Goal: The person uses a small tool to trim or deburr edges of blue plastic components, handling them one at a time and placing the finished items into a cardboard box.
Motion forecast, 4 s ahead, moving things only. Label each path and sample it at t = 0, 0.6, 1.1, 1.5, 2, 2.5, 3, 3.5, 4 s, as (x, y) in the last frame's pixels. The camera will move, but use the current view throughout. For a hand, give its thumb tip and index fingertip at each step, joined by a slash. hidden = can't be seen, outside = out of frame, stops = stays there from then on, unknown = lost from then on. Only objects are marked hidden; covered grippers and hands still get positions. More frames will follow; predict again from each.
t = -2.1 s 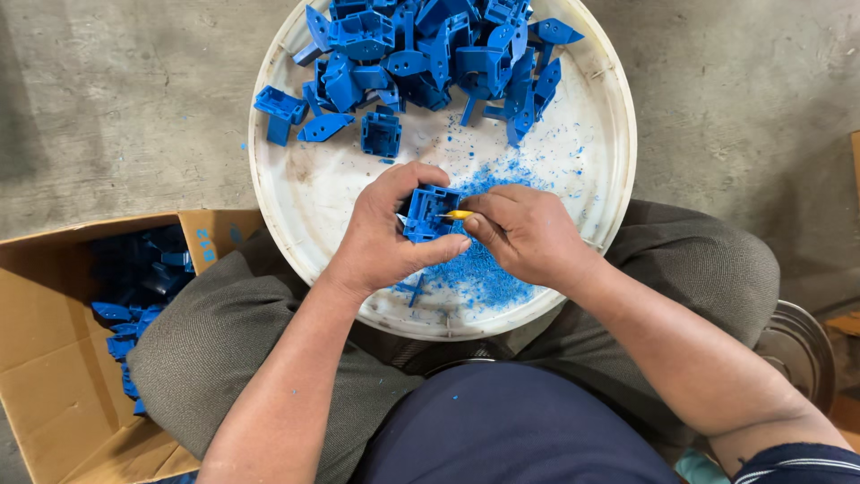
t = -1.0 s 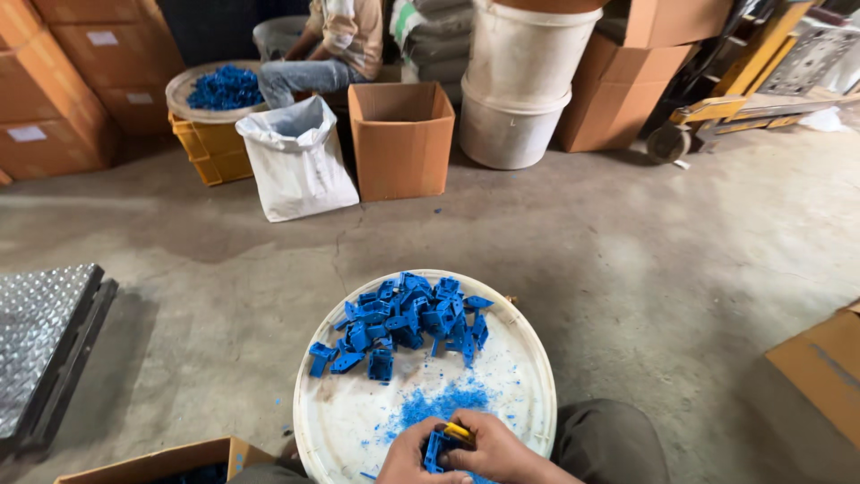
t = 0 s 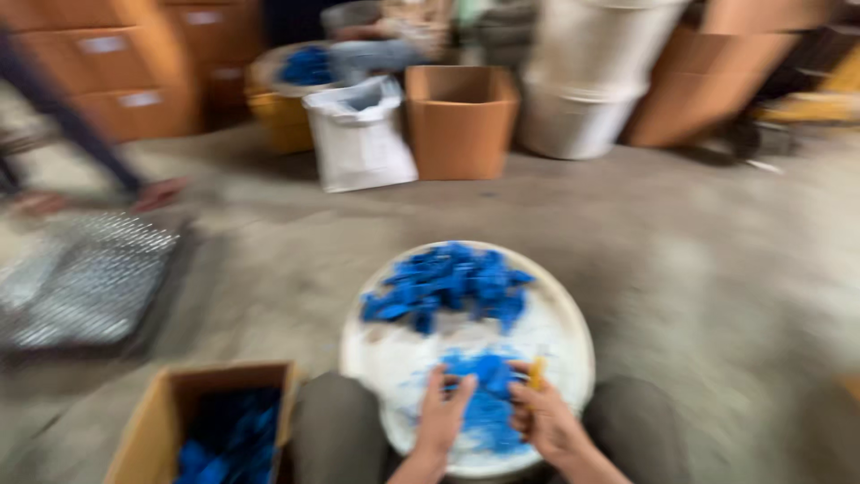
yellow trimming knife: (536, 375) (509, 402) (510, 421) (521, 405) (516, 429) (518, 433) (516, 439) (516, 429) (507, 457)
blue plastic component: (453, 383) (473, 397) (472, 421) (485, 418) (491, 439) (491, 440) (487, 438) (483, 408) (480, 403)
left hand: (472, 384)/(454, 370) (486, 387)/(485, 383) (479, 399)/(475, 388) (491, 396)/(492, 397) (499, 412)/(496, 417) (499, 412)/(496, 420) (495, 411)/(489, 420) (488, 397)/(478, 388) (485, 387)/(472, 384)
right hand: (517, 387)/(513, 369) (490, 421)/(493, 410) (489, 431)/(486, 422) (523, 417)/(513, 398) (496, 441)/(516, 433) (494, 441)/(524, 440) (492, 441)/(523, 451) (492, 440)/(521, 441) (487, 464)/(515, 465)

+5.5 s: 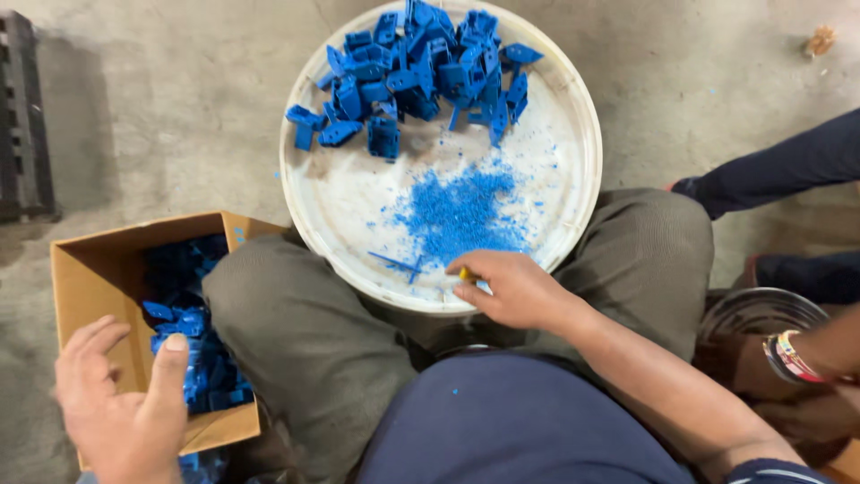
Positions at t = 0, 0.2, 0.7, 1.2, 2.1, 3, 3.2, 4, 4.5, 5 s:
yellow trimming knife: (465, 274) (459, 272) (466, 204) (477, 173) (459, 180) (444, 222) (443, 222) (445, 227) (444, 242) (444, 229)
blue plastic component: (383, 138) (383, 138) (388, 140) (431, 195) (423, 201) (423, 231) stops
left hand: (175, 337)/(125, 323) (294, 243)/(258, 213) (413, 157)/(362, 129) (444, 213)/(420, 175) (445, 218)/(412, 188) (425, 176)/(425, 187) stops
right hand: (456, 290)/(451, 272) (459, 291)/(452, 274) (458, 219)/(461, 203) (459, 191)/(460, 172) (464, 193)/(470, 179) (416, 268)/(448, 224) (412, 267)/(448, 227) (411, 265)/(456, 232) (416, 261)/(457, 246) (415, 267)/(450, 234)

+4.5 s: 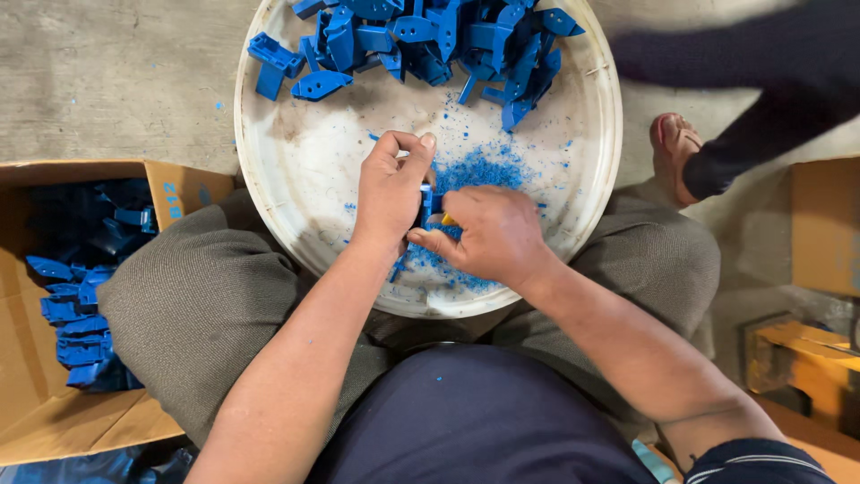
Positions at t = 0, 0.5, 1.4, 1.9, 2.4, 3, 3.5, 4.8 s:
yellow trimming knife: (446, 219) (447, 205) (443, 161) hidden hidden (444, 170) (440, 173) (430, 204)
blue plastic component: (426, 204) (424, 210) hidden hidden hidden (411, 188) (408, 186) (410, 177)
left hand: (429, 141)/(423, 154) (427, 142)/(421, 158) (437, 159)/(433, 162) (433, 163)/(432, 167) (425, 155)/(428, 159) (396, 146)/(404, 165) (398, 140)/(404, 167) (397, 135)/(397, 171)
right hand: (412, 240)/(460, 225) (411, 248)/(453, 210) (370, 205)/(380, 195) unknown

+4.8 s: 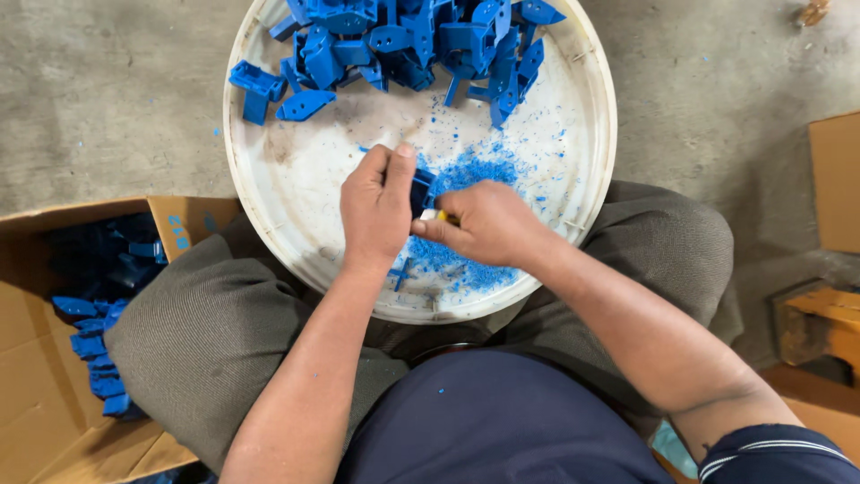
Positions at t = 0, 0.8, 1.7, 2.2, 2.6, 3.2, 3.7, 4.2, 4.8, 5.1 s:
yellow trimming knife: (441, 215) (454, 185) (456, 188) (446, 188) (456, 198) (430, 203) (427, 204) (429, 207) (440, 181) (445, 168)
blue plastic component: (419, 191) (417, 175) (414, 182) (408, 173) (415, 197) (406, 189) (407, 191) (408, 193) (415, 191) (398, 179)
left hand: (404, 151)/(406, 186) (414, 186)/(406, 183) (418, 142)/(409, 160) (420, 149)/(411, 161) (390, 158)/(399, 163) (388, 139)/(395, 171) (392, 142)/(395, 176) (397, 143)/(397, 177) (405, 146)/(405, 181) (405, 146)/(404, 153)
right hand: (418, 232)/(455, 228) (422, 210)/(464, 195) (421, 197)/(434, 167) (435, 195)/(446, 187) (453, 197)/(441, 191) (427, 206)/(425, 197) (426, 207)/(427, 197) (427, 211)/(428, 200) (468, 146)/(449, 153) (452, 175)/(439, 160)

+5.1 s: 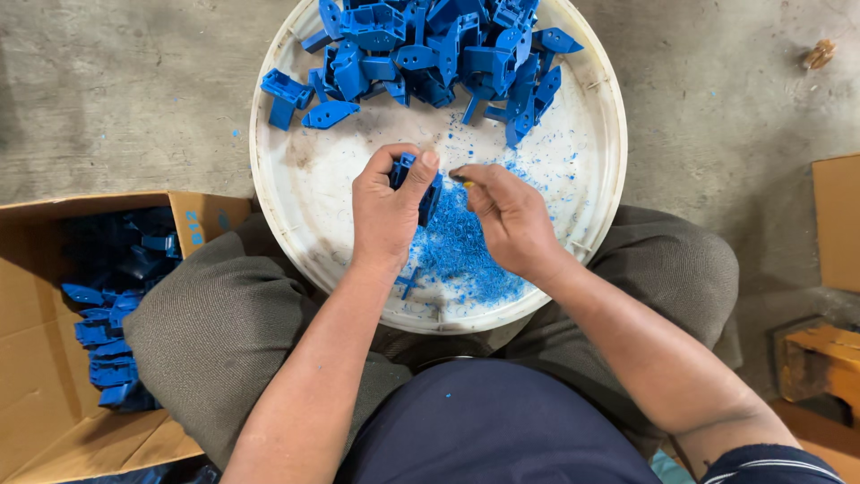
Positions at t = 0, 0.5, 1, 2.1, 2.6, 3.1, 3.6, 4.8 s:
yellow trimming knife: (465, 181) (465, 197) (461, 206) (458, 215) (457, 222) (459, 228) (469, 203) (452, 195)
blue plastic component: (418, 188) (432, 198) (434, 202) (430, 203) (429, 200) (431, 197) (432, 185) (433, 203)
left hand: (429, 156)/(425, 163) (437, 159)/(430, 177) (437, 158)/(432, 177) (429, 155)/(425, 182) (424, 154)/(421, 181) (417, 151)/(419, 177) (393, 152)/(406, 163) (427, 159)/(422, 176)
right hand: (472, 189)/(459, 173) (431, 244)/(463, 199) (426, 251)/(463, 211) (425, 251)/(460, 219) (424, 247)/(465, 225) (424, 247)/(469, 232) (438, 218)/(471, 221) (459, 196)/(471, 201)

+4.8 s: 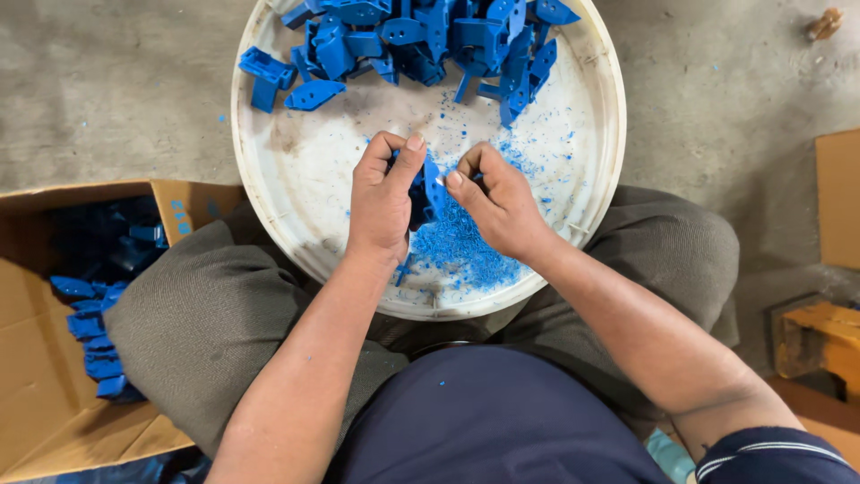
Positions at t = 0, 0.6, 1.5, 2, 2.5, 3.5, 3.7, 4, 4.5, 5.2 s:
yellow trimming knife: (445, 180) (458, 193) (455, 197) (454, 197) (454, 227) (459, 202) (462, 207) (468, 190) (473, 165) (455, 160)
blue plastic component: (425, 188) (423, 187) (425, 189) (426, 190) (424, 189) (432, 185) (432, 179) (422, 163) (433, 175) (428, 178)
left hand: (418, 143)/(413, 161) (408, 136)/(410, 158) (412, 137)/(414, 163) (413, 139)/(414, 167) (420, 139)/(416, 163) (406, 134)/(418, 163) (407, 131)/(415, 159) (392, 125)/(397, 136) (447, 145)/(409, 152) (421, 147)/(415, 135)
right hand: (452, 181)/(463, 185) (423, 223)/(451, 191) (422, 226)/(452, 196) (424, 227)/(453, 197) (421, 246)/(460, 235) (431, 227)/(470, 211) (429, 224)/(470, 219) (436, 215)/(465, 208) (460, 177)/(462, 186) (434, 181)/(444, 168)

